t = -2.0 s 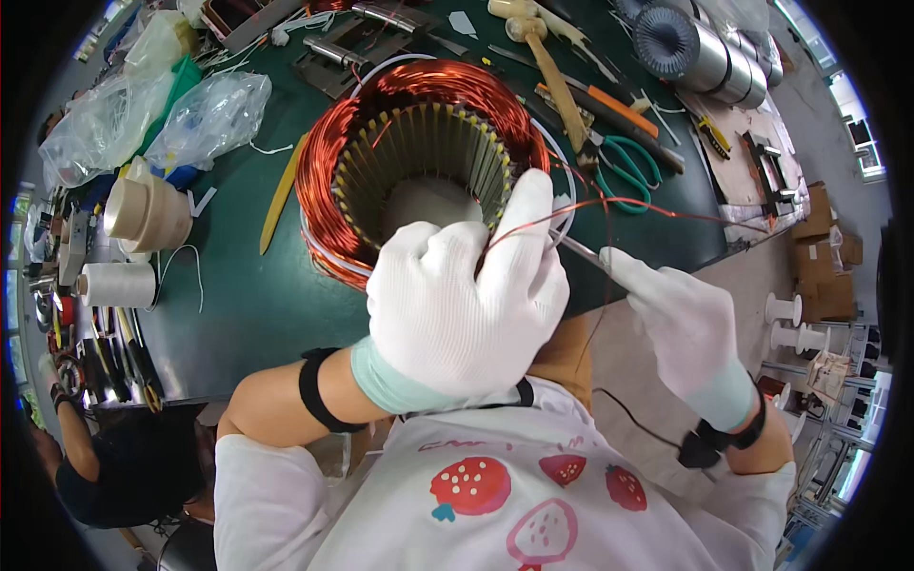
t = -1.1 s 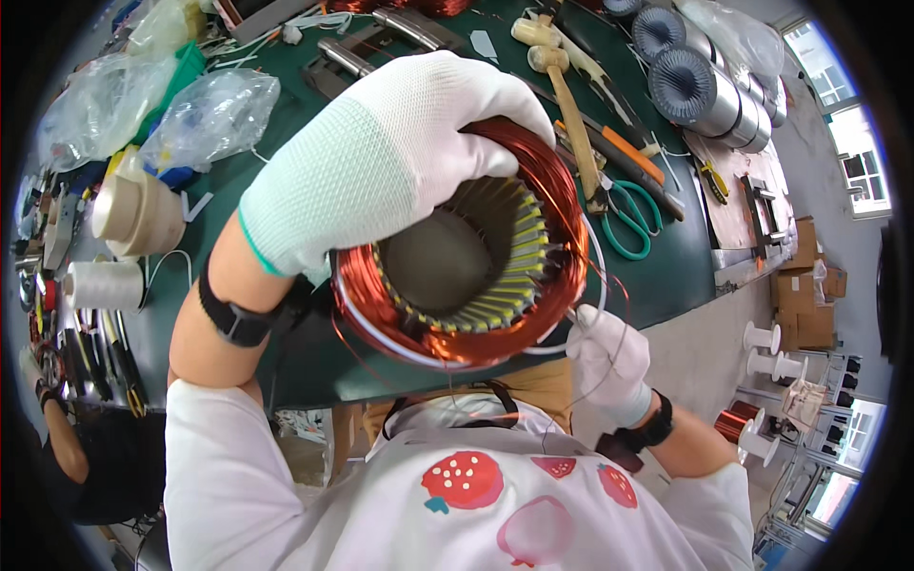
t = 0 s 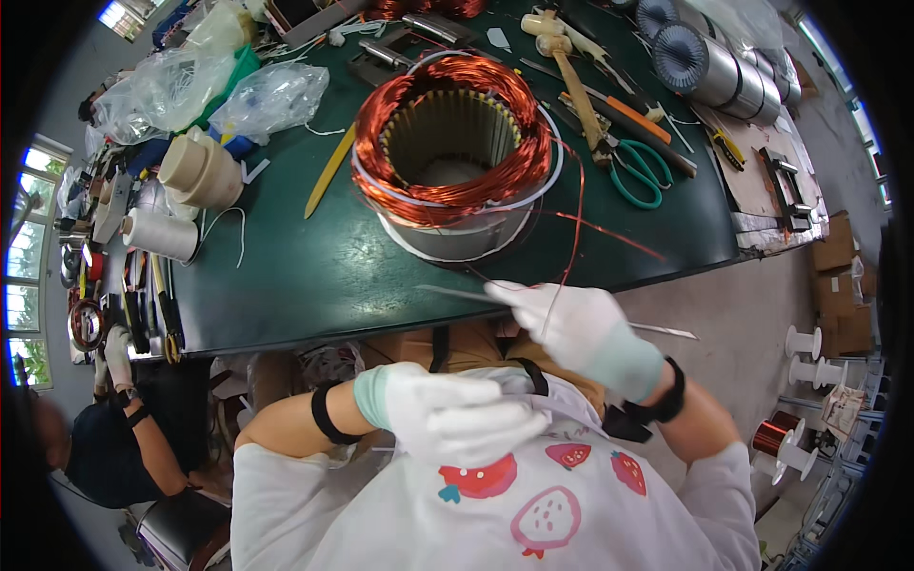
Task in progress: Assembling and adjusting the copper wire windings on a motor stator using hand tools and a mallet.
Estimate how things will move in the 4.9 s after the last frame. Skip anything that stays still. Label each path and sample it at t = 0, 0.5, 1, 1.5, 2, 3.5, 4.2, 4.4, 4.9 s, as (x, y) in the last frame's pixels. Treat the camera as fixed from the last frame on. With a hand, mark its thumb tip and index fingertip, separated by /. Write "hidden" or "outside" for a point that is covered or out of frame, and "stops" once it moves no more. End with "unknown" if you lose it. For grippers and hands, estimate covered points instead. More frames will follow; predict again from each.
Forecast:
motor stator with copper windings: (454, 150) (454, 150) (454, 150) (454, 150) (464, 143) (477, 163) (511, 140) (466, 123) (470, 137)
long thin metal rod: (557, 308) (495, 232) (536, 285) (579, 136) (582, 271) (596, 243) (567, 199) (575, 208) (497, 277)
white insulation paper strip: (550, 407) (426, 290) (405, 279) (450, 229) (518, 234) hidden (553, 178) (530, 201) (475, 255)
round white-topped turntable: (454, 246) (454, 246) (454, 246) (454, 246) hidden hidden (496, 213) (492, 218) (486, 225)
left hand: (493, 425)/(518, 424) (394, 297)/(387, 289) (380, 298)/(383, 284) (421, 238)/(423, 230) (478, 238)/(499, 235) (493, 76)/(513, 59) (486, 102)/(504, 72) (520, 190)/(538, 173) (436, 262)/(435, 271)
right hand: (527, 320)/(497, 283) (558, 247)/(515, 207) (471, 283)/(446, 236) (583, 135)/(542, 103) (649, 328)/(613, 274) (640, 288)/(604, 229) (608, 245)/(582, 199) (629, 275)/(603, 224) (561, 316)/(526, 275)

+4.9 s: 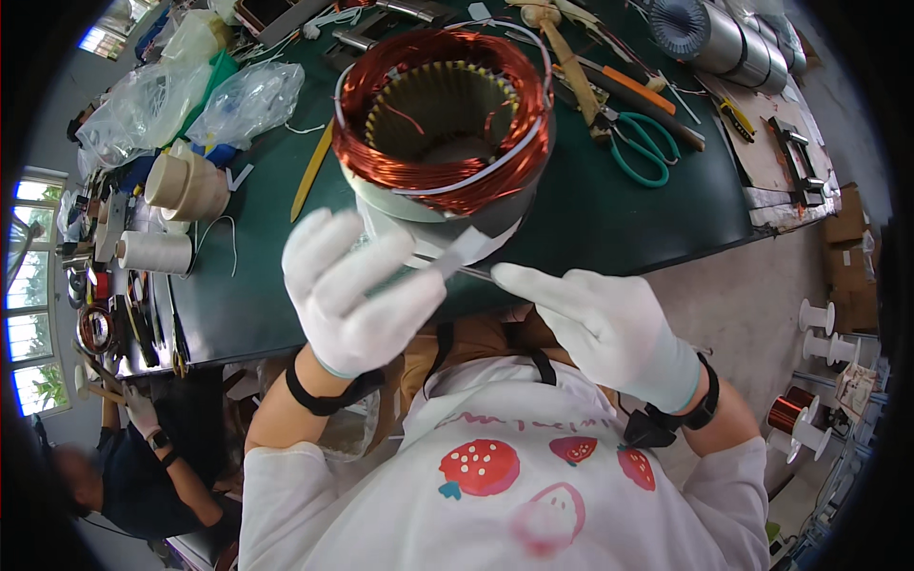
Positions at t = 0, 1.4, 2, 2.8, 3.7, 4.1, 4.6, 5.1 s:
motor stator with copper windings: (443, 126) (437, 123) (447, 129) (447, 96) (447, 96) (447, 96) (451, 109) (441, 102)
long thin metal rod: (488, 274) (659, 210) (680, 189) (702, 167) (683, 184) (664, 199) (644, 201) (645, 186)
white insulation paper strip: (463, 253) (515, 88) (478, 141) (419, 232) (421, 166) (427, 44) hidden hidden
left hand: (418, 266)/(414, 279) (484, 39)/(485, 31) (473, 59)/(470, 56) (382, 258)/(382, 247) (365, 118)/(370, 91) (407, 40)/(441, 26) (486, 143)/(486, 130) (507, 124)/(495, 114)
right hand: (561, 312)/(519, 271) (703, 255)/(663, 204) (615, 198)/(580, 157) (731, 204)/(714, 156) (711, 182)/(672, 182) (696, 193)/(678, 215) (690, 193)/(662, 220) (699, 180)/(661, 211)

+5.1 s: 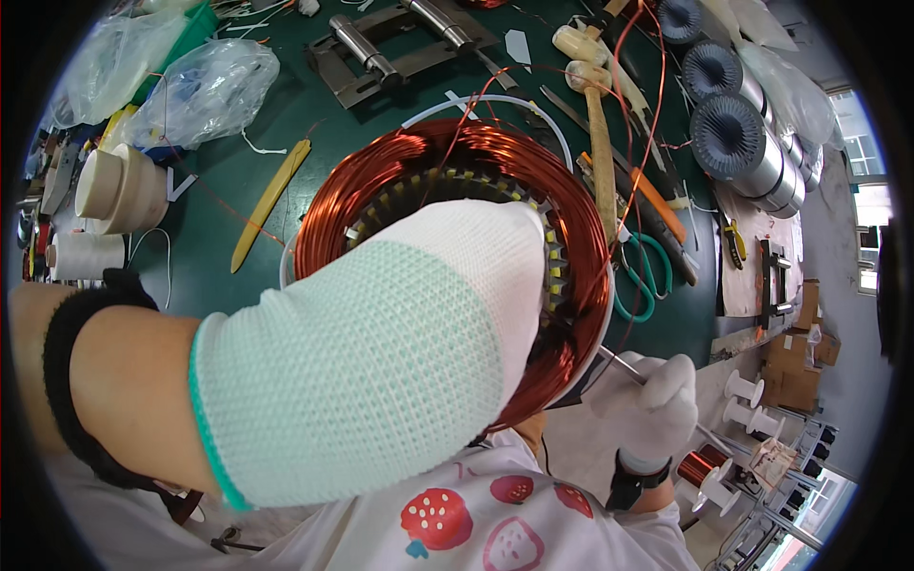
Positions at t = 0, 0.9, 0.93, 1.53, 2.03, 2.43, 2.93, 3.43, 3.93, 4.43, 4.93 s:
motor stator with copper windings: (457, 257) (474, 311) (473, 315) (454, 275) (444, 257) (422, 236) (426, 230) (411, 233) (451, 284) (431, 272) (433, 288)
long thin metal rod: (636, 374) (702, 401) (699, 408) (601, 487) (619, 423) (612, 357) (612, 362) (638, 401) (699, 409) (580, 496) (610, 453)
round white-topped turntable: hidden (427, 427) (439, 438) (468, 415) (465, 380) hidden hidden hidden (409, 410) (452, 403) (428, 407)
left hand: (531, 317)/(519, 288) (504, 254)/(510, 235) (500, 258)/(510, 241) (470, 279)/(484, 238) (413, 266)/(418, 239) (433, 280)/(437, 268) (411, 315)/(449, 275) (447, 337)/(467, 305) (442, 235)/(444, 225) (406, 273)/(414, 263) (418, 298)/(432, 280)
right hand: (688, 397)/(639, 403) (751, 420)/(710, 404) (740, 430)/(704, 413) (633, 513)/(582, 490) (653, 459)/(605, 442) (638, 372)/(616, 384) (645, 375)/(620, 396) (692, 433)/(615, 425) (747, 445)/(688, 439) (582, 491)/(547, 489) (623, 462)/(585, 462)

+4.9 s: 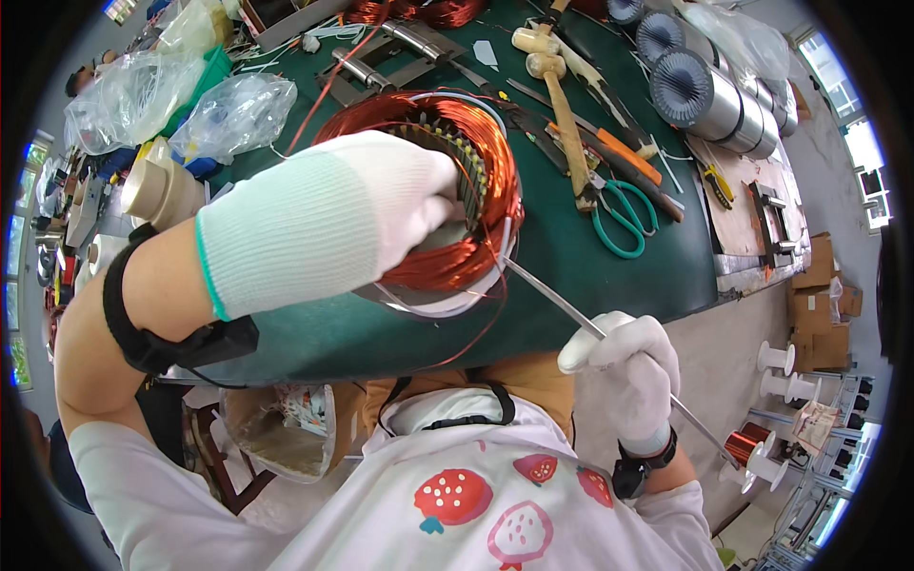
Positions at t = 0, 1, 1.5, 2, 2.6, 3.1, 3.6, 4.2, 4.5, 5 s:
motor stator with copper windings: (428, 197) (427, 200) (439, 199) (431, 196) (440, 204) (444, 200) (423, 191) (430, 228) stops
long thin metal rod: (617, 347) (581, 336) (658, 380) (648, 348) (687, 127) stops
white insulation paper strip: hidden hidden hidden (410, 156) (441, 136) (468, 120) stops
black tape-wrapped flat bar: (636, 177) (636, 177) (636, 177) (636, 177) (636, 177) (636, 177) (621, 165) outside (547, 150) (234, 28)
round white-topped turntable: (436, 303) (428, 297) (424, 294) (428, 296) (429, 299) (454, 276) stops
left hand: (419, 210)/(430, 203) (420, 260)/(432, 244) (441, 208)/(444, 204) (396, 172)/(406, 172) (384, 128)/(405, 142) (423, 317)/(476, 224) (443, 273)/(425, 245) outside (544, 148)/(541, 130) outside
right hand: (632, 355)/(595, 361) (579, 385)/(566, 377) (620, 366)/(592, 359) (659, 342)/(630, 335) (627, 226)/(582, 219) (641, 266)/(617, 253) (650, 209)/(653, 188) (694, 174)/(653, 151) (622, 122)/(608, 112) (553, 30)/(540, 15)

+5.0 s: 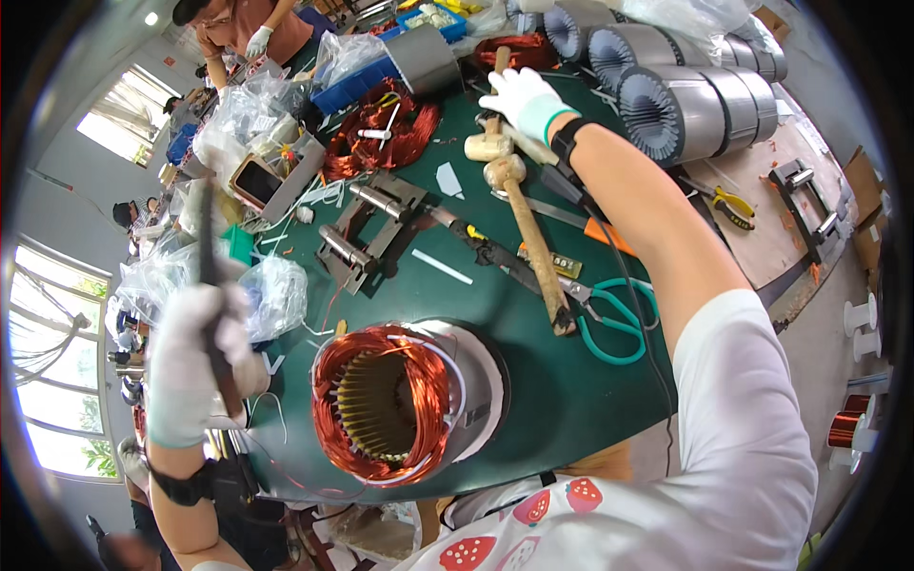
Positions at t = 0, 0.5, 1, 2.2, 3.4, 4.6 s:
motor stator with copper windings: (393, 403) (393, 403) (393, 403) (393, 403) (393, 403) (419, 444)
black tape-wrapped flat bar: (214, 300) (326, 258) (324, 426) (334, 367) (361, 340) (363, 388)
wooden mallet with black-taped handle: (494, 117) (665, 213) (566, 404) (523, 413) (512, 415) (584, 412)
round white-topped turntable: (474, 397) (474, 397) (474, 397) (474, 397) (474, 397) (475, 420)
left hand: (197, 290)/(219, 275) (210, 269)/(354, 187) (335, 524)/(446, 372) (334, 492)/(414, 309) (351, 462)/(428, 297) (341, 524)/(428, 323)
right hand: (507, 113)/(488, 102) (641, 206)/(626, 205) (552, 439)/(535, 411) (551, 413)/(538, 418) (553, 420)/(528, 417) (573, 415)/(547, 429)

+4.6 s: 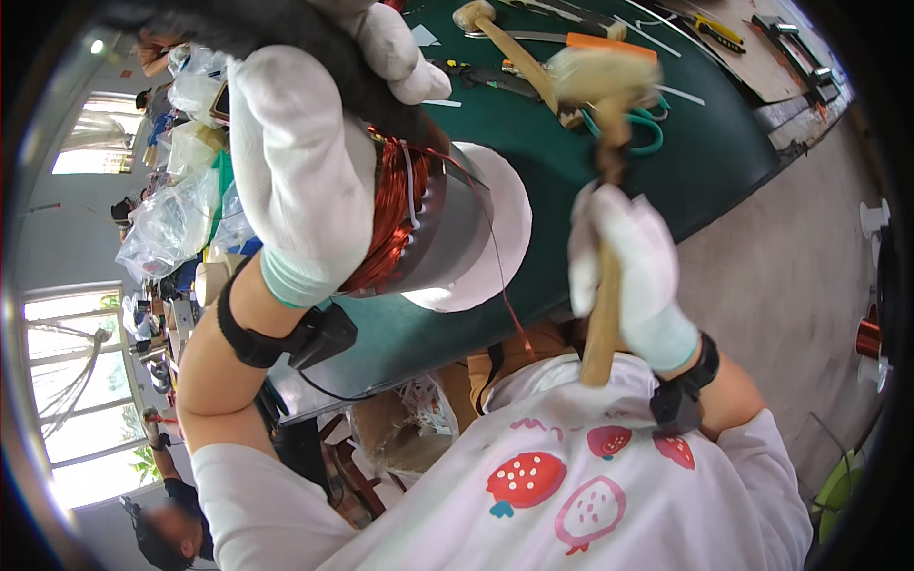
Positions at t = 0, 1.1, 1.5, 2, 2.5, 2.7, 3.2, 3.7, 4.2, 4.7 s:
motor stator with copper windings: (407, 214) (420, 223) (450, 187) (450, 187) (450, 224) (451, 209) (451, 209) (451, 209) (439, 244) (446, 220)
black tape-wrapped flat bar: (307, 50) (406, 92) (316, 9) (312, 25) (368, 36) (384, 40) (392, 49) (370, 60) (453, 142) (419, 16)
wooden mallet with black-taped handle: (610, 171) (587, 178) (602, 217) (529, 243) (556, 171) (618, 163) (658, 163) (708, 167) (531, 218) (608, 232)
round white-topped turntable: (488, 240) (495, 230) (497, 218) (497, 218) (496, 205) (506, 205) (506, 205) (506, 205) (495, 208) (520, 213)
left hand: (212, 56)/outside outside (96, 113)/outside (167, 204)/outside outside outside (191, 81)/outside (241, 104)/outside (353, 30)/outside (212, 111)/outside
right hand: (598, 180)/(573, 216) (575, 201)/(547, 243) (584, 243)/(570, 263) (497, 281)/(482, 278) (553, 204)/(542, 230) (607, 184)/(594, 215) (667, 162)/(607, 175) (697, 172)/(650, 190) (511, 243)/(501, 280) (594, 253)/(577, 286)

